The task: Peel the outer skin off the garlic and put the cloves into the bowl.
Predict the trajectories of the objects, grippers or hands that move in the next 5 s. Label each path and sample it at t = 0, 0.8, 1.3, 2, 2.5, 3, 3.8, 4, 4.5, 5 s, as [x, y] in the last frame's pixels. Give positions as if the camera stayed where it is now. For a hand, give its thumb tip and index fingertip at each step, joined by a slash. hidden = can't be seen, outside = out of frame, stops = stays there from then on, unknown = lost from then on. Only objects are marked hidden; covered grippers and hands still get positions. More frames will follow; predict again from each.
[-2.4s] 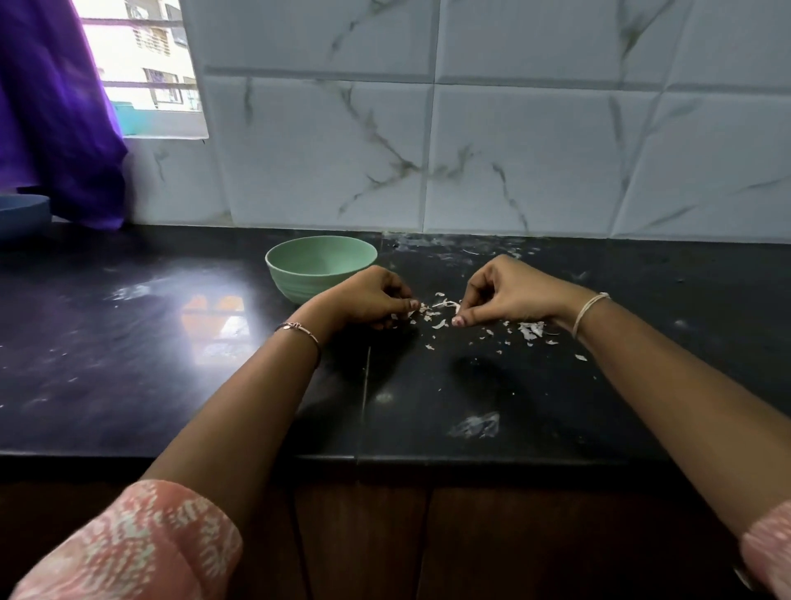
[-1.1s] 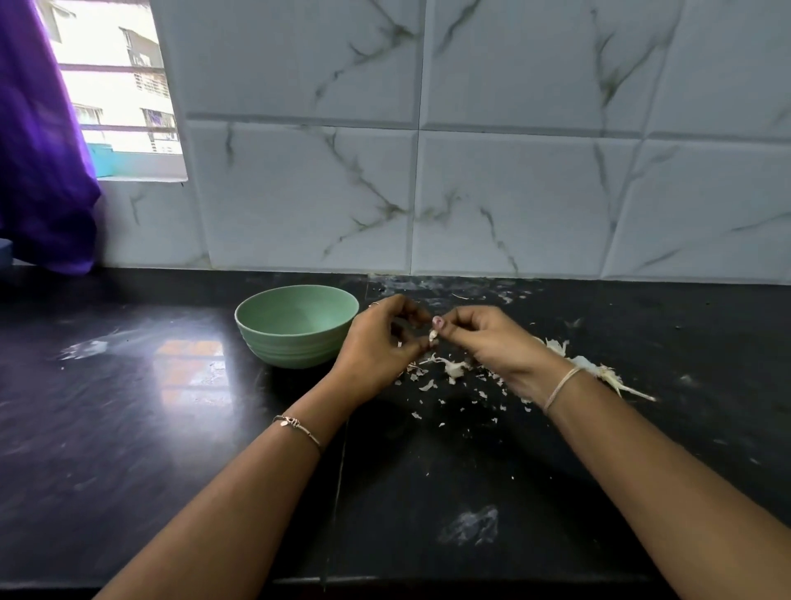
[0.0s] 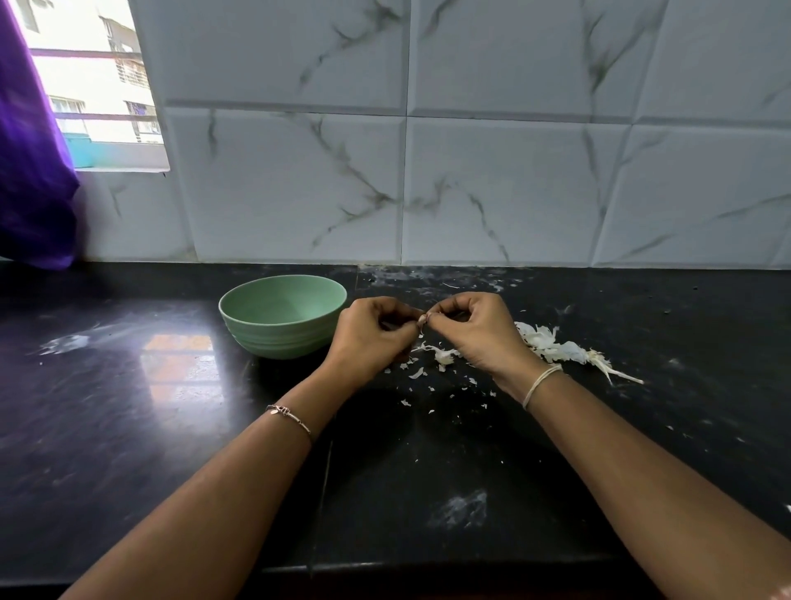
small garlic clove: [421, 320] [411, 314] [419, 329] [419, 320] [419, 324] [421, 324] [428, 332] [429, 336] [427, 328] [428, 323]
left hand: [417, 323]/[423, 318] [399, 317]/[422, 312] [417, 320]/[419, 324] [419, 320]/[419, 320] [422, 321]/[421, 326] [427, 328]/[424, 326] [433, 342]/[423, 330] [431, 344]/[426, 333] [434, 336]/[422, 326] [431, 324]/[424, 322]
right hand: [422, 316]/[425, 318] [478, 331]/[493, 333] [428, 336]/[426, 328] [424, 325]/[420, 323] [428, 324]/[430, 326] [478, 333]/[489, 332] [436, 335]/[433, 336] [435, 336]/[431, 335] [433, 324]/[431, 325] [433, 324]/[440, 327]

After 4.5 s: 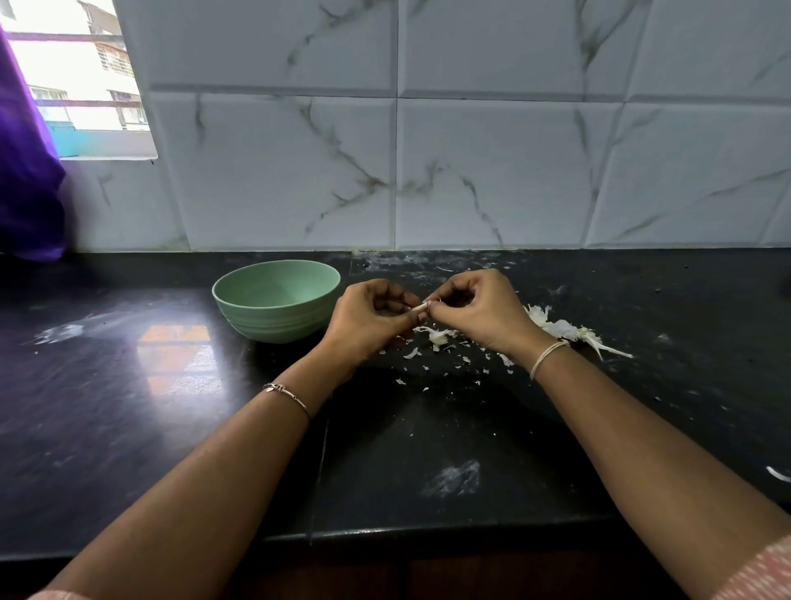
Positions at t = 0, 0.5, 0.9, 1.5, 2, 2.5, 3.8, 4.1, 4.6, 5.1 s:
clump of papery garlic skin: hidden hidden hidden hidden hidden hidden [368, 335] [352, 332] [402, 330] [428, 325]
left hand: [428, 316]/[416, 306] [424, 304]/[418, 302] [421, 304]/[419, 300] [416, 308]/[421, 301] [420, 313]/[426, 300] [429, 321]/[436, 299] [295, 273]/[299, 269] [309, 252]/[306, 252] [337, 324]/[347, 315] [345, 324]/[359, 323]
right hand: [426, 304]/[425, 305] [426, 304]/[433, 307] [428, 301]/[428, 301] [432, 294]/[429, 294] [457, 311]/[473, 307] [442, 299]/[448, 282] [440, 292]/[431, 290] [356, 340]/[355, 311] [409, 334]/[407, 325] [429, 310]/[440, 291]

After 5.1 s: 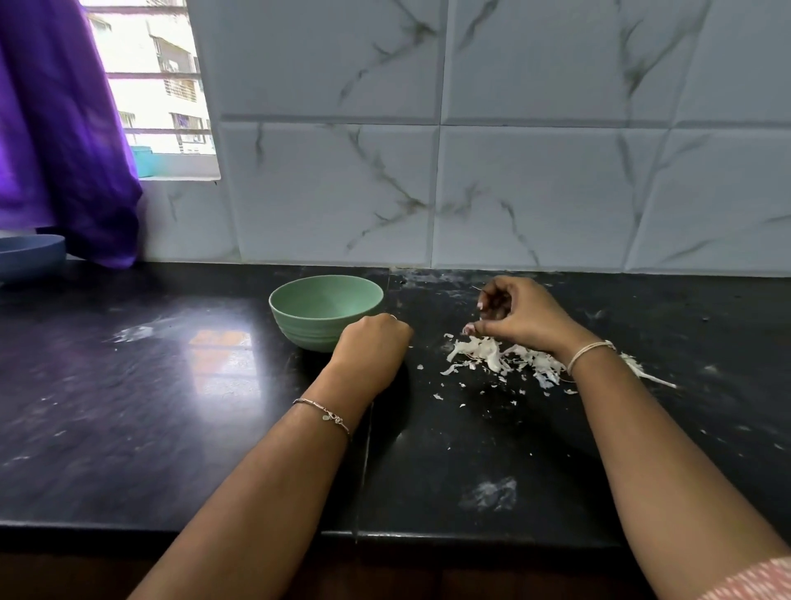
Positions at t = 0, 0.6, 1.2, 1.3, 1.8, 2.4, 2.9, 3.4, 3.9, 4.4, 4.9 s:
small garlic clove: hidden [441, 318] [473, 311] [466, 386] [473, 364] [494, 313] [503, 302] [499, 301] [499, 306] [504, 304] [503, 299]
left hand: [385, 338]/[397, 338] [441, 317]/[442, 316] [433, 308]/[436, 325] [438, 317]/[438, 330] [442, 329]/[442, 331] [485, 336]/[483, 311] [492, 302]/[492, 297] [499, 307]/[494, 299] [500, 306]/[502, 299] stops
right hand: [466, 329]/[477, 311] [448, 326]/[449, 312] [480, 317]/[476, 310] [473, 384]/[470, 378] [477, 362]/[474, 359] [497, 302]/[492, 317] [502, 301]/[508, 302] [501, 303]/[504, 303] [499, 305]/[502, 306] [504, 304]/[510, 308] [524, 328]/[539, 323]

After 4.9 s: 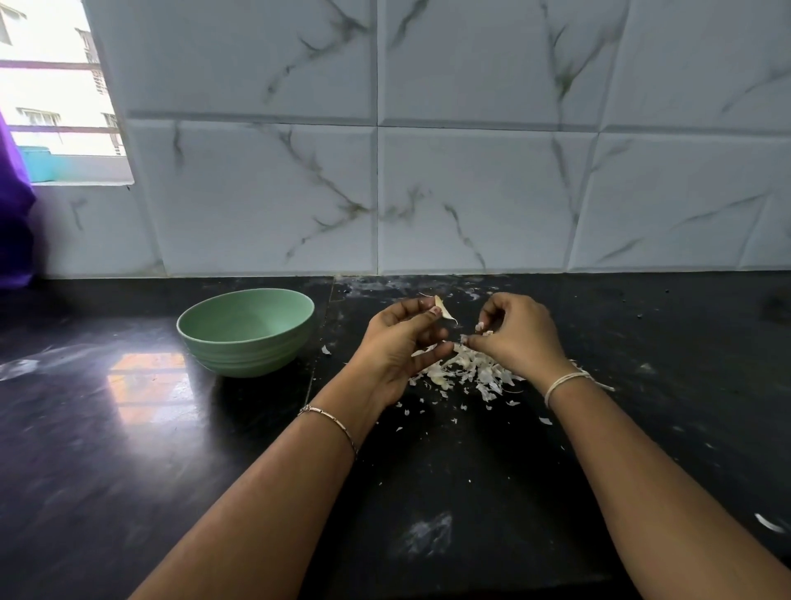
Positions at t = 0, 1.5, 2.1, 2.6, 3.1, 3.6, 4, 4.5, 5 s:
left hand: [444, 314]/[440, 308] [439, 314]/[434, 306] [435, 310]/[424, 304] [439, 308]/[432, 311] [436, 305]/[421, 313] [438, 313]/[434, 314] [438, 309]/[432, 311] [438, 310]/[434, 311] [434, 313]/[439, 304]
right hand: [466, 337]/[481, 331] [442, 323]/[444, 334] [439, 320]/[437, 324] [441, 314]/[441, 323] [445, 319]/[444, 318] [451, 311]/[451, 312] [448, 311]/[449, 311] [450, 310]/[448, 311] [467, 328]/[473, 327]

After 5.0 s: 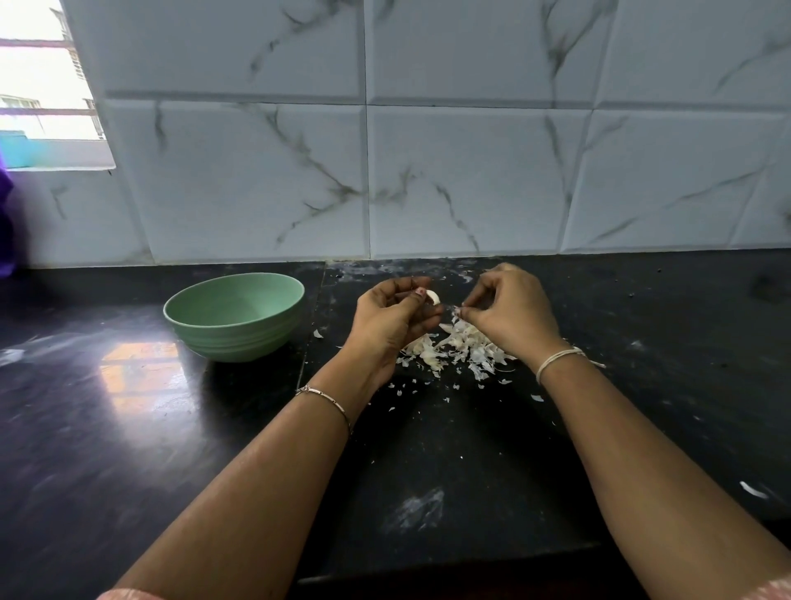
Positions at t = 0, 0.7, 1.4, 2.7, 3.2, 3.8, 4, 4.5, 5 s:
left hand: [426, 294]/[431, 285] [431, 297]/[436, 293] [443, 302]/[434, 297] [447, 302]/[439, 303] [448, 301]/[443, 306] [436, 304]/[439, 309] [437, 301]/[440, 304] [423, 295]/[432, 298] [441, 310]/[436, 302]
right hand: [459, 309]/[465, 307] [438, 312]/[445, 294] [448, 298]/[443, 299] [452, 297]/[445, 296] [455, 294]/[448, 290] [457, 293]/[449, 292] [454, 294]/[449, 298] [462, 301]/[456, 300] [455, 283]/[448, 280]

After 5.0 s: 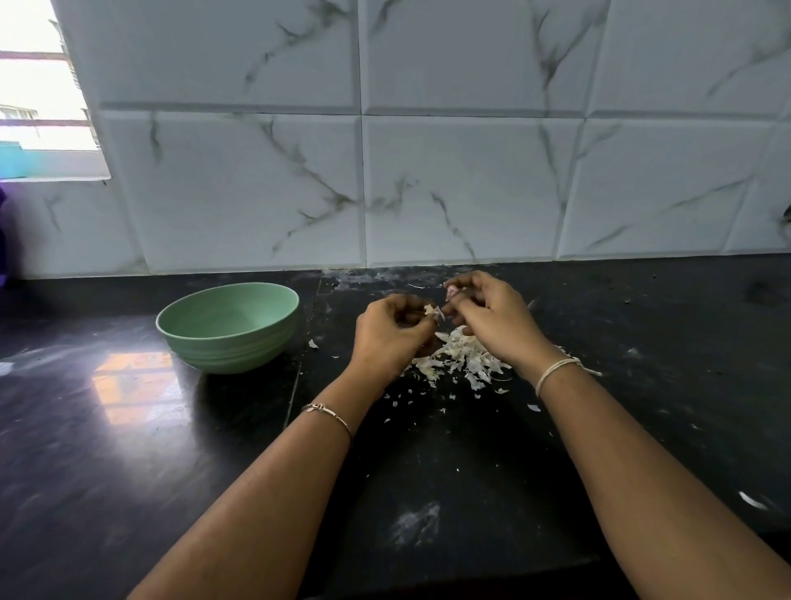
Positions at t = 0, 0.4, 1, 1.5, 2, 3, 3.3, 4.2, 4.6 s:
right hand: [450, 292]/[443, 288] [444, 294]/[440, 298] [456, 328]/[461, 327] [441, 302]/[443, 309] [440, 308]/[440, 306] stops

